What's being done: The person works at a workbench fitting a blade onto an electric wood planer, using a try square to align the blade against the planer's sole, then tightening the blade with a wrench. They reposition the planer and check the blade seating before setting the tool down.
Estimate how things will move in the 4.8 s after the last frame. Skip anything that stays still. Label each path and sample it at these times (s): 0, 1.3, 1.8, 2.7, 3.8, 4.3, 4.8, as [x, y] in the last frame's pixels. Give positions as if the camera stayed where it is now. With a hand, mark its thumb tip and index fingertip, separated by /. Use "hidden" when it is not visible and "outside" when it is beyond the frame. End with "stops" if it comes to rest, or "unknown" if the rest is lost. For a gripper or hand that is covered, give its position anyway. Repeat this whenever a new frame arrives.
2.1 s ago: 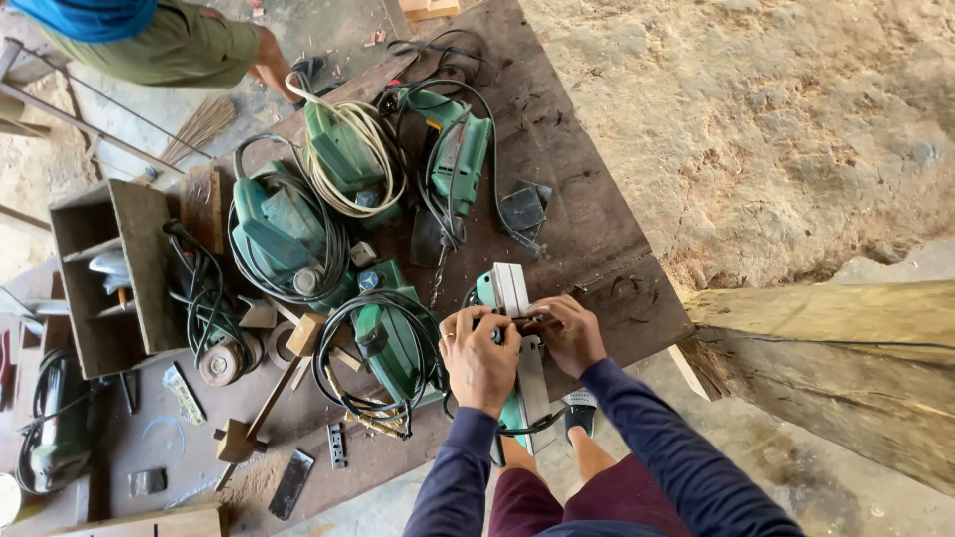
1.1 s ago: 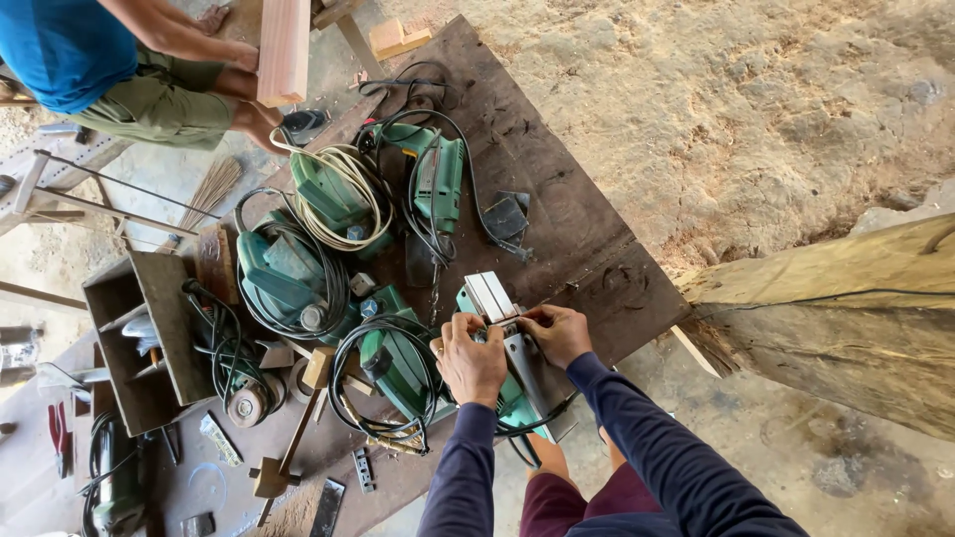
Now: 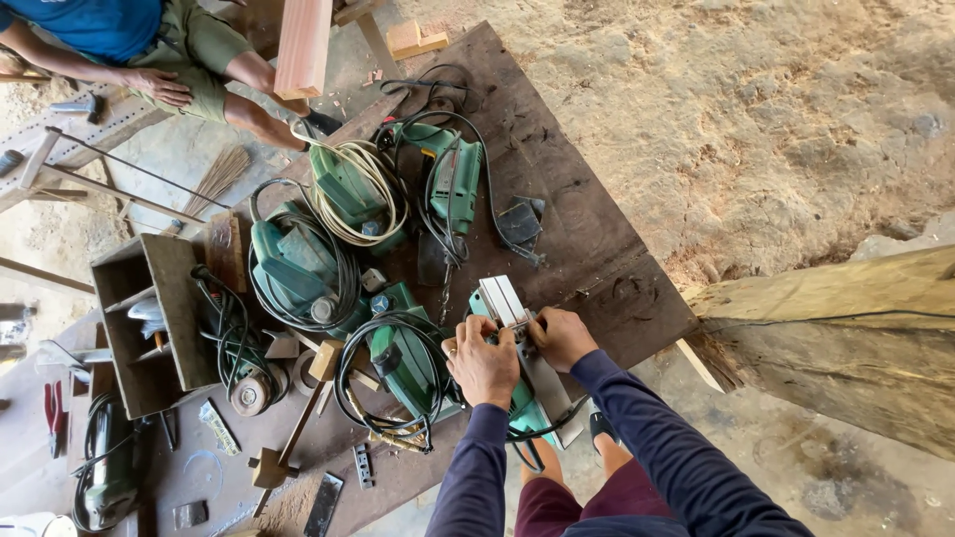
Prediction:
small wooden stick: hidden hidden hidden hidden hidden [563, 302] [541, 325]
left hand: [504, 334]/[492, 334] [504, 333]/[492, 334] [504, 330]/[493, 331] [502, 330]/[492, 331] [498, 332]/[489, 334] [500, 334]/[485, 331] [500, 335]/[469, 317]
right hand: [529, 322]/[538, 326] [516, 336]/[518, 331] [515, 339]/[519, 329] [514, 333]/[520, 326] [510, 328]/[522, 332] [573, 296]/[577, 274] [545, 330]/[538, 319]

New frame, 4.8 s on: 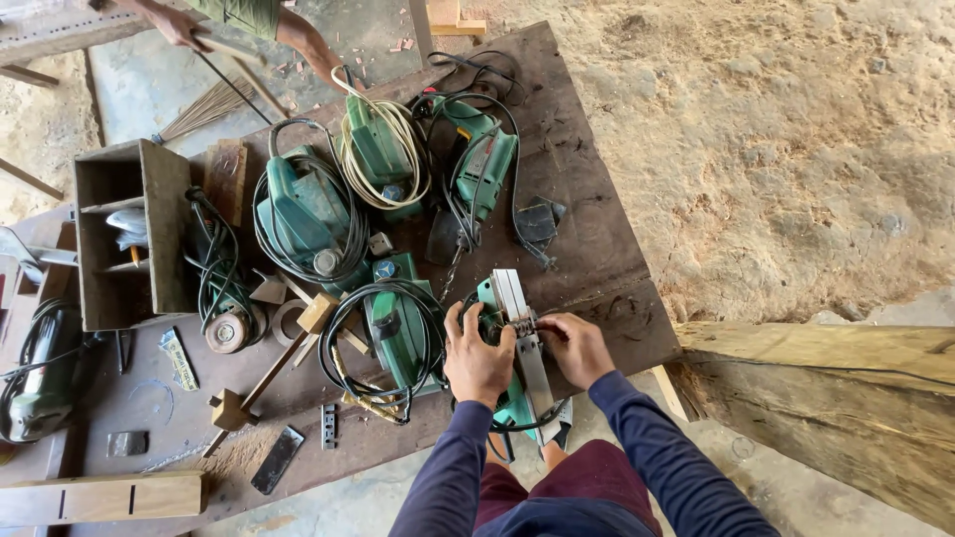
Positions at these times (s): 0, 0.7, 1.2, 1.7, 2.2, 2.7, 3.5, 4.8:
right hand: [546, 333]/[541, 321] [533, 332]/[526, 326] [528, 326]/[533, 325] [533, 335]/[533, 328] [534, 333]/[534, 325] [527, 324]/[531, 325] [547, 337]/[533, 316] [543, 336]/[535, 318]

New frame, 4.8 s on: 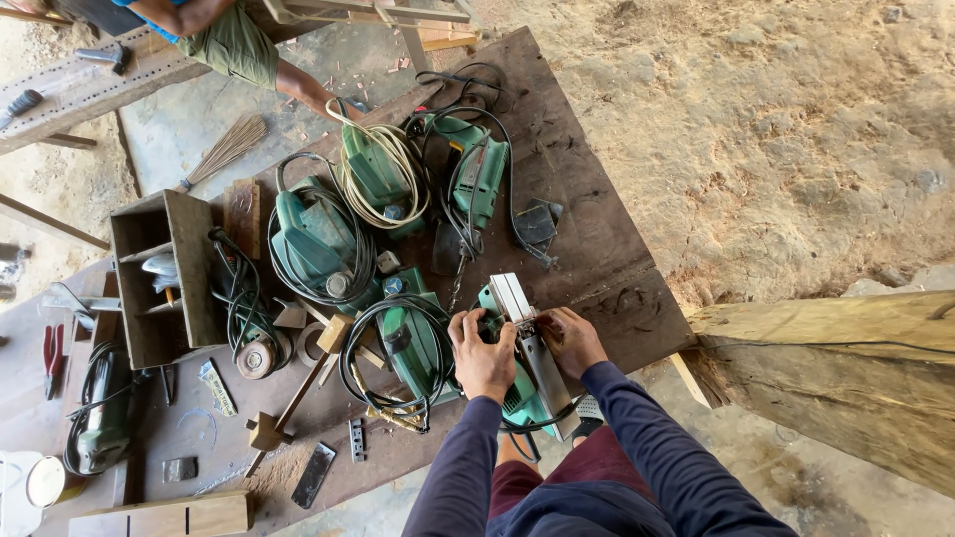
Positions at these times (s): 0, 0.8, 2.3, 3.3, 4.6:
right hand: [550, 335]/[540, 317] [537, 324]/[543, 322] [533, 333]/[542, 319] [538, 327]/[544, 329] [532, 319]/[542, 321]

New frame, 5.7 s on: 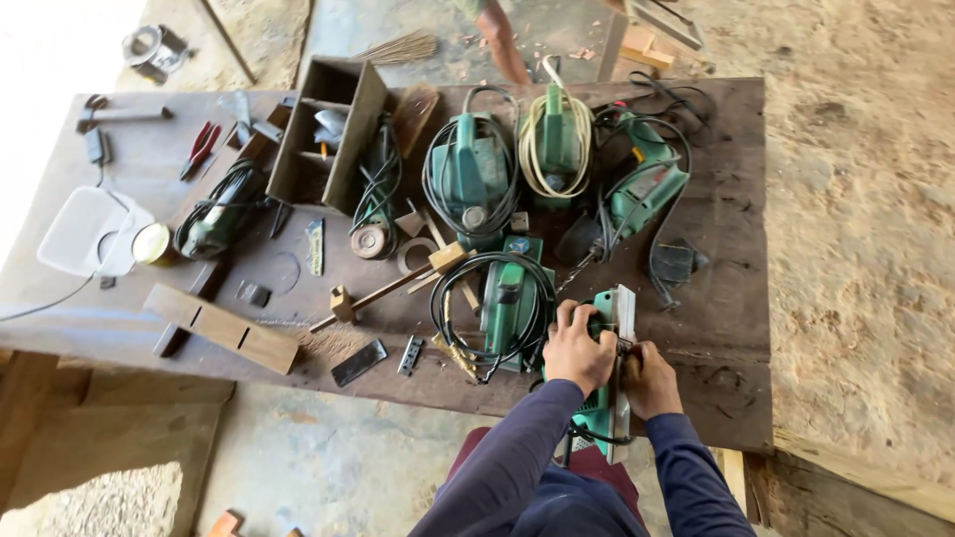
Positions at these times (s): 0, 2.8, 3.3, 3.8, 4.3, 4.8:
green electric planer with silver sole: [609, 379] [609, 352] [609, 352] [609, 352] [622, 406] [629, 415]
metal try square: [263, 128] [327, 132] [403, 178] [517, 246] [703, 358] [708, 369]
left hand: [606, 333]/[592, 312] [325, 176]/[327, 177] [265, 188]/[268, 189] [365, 353]/[356, 359] [623, 381]/[607, 372] [628, 383]/[610, 378]

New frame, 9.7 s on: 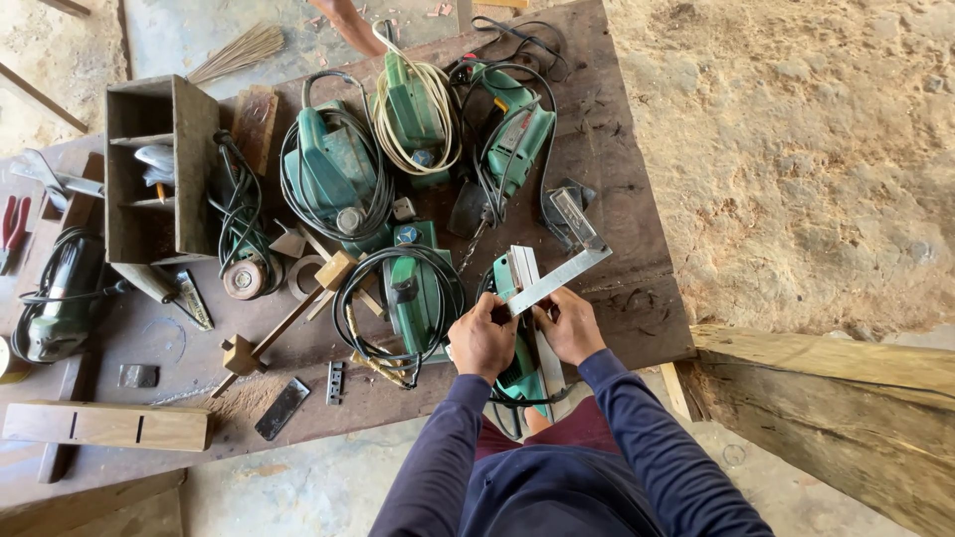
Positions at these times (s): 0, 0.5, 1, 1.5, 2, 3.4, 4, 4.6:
green electric planer with silver sole: [527, 333] [524, 334] [520, 345] [512, 356] [506, 340] [497, 336] stops
metal try square: [563, 270] [561, 269] [652, 311] [578, 524] [567, 335] [541, 323] stops
left hand: [516, 311]/[499, 310] [516, 312]/[499, 311] [522, 337]/[506, 283] [466, 326]/[534, 295] [465, 321]/[526, 294] [454, 319]/[513, 291] [455, 322]/[508, 289] [483, 308]/[505, 294]
right hand: [536, 308]/[542, 299] [530, 307]/[538, 305] [635, 332]/[628, 338] outside/[572, 529] [570, 356]/[577, 349] [545, 334]/[545, 321] [537, 326]/[541, 319] [547, 331]/[543, 312]

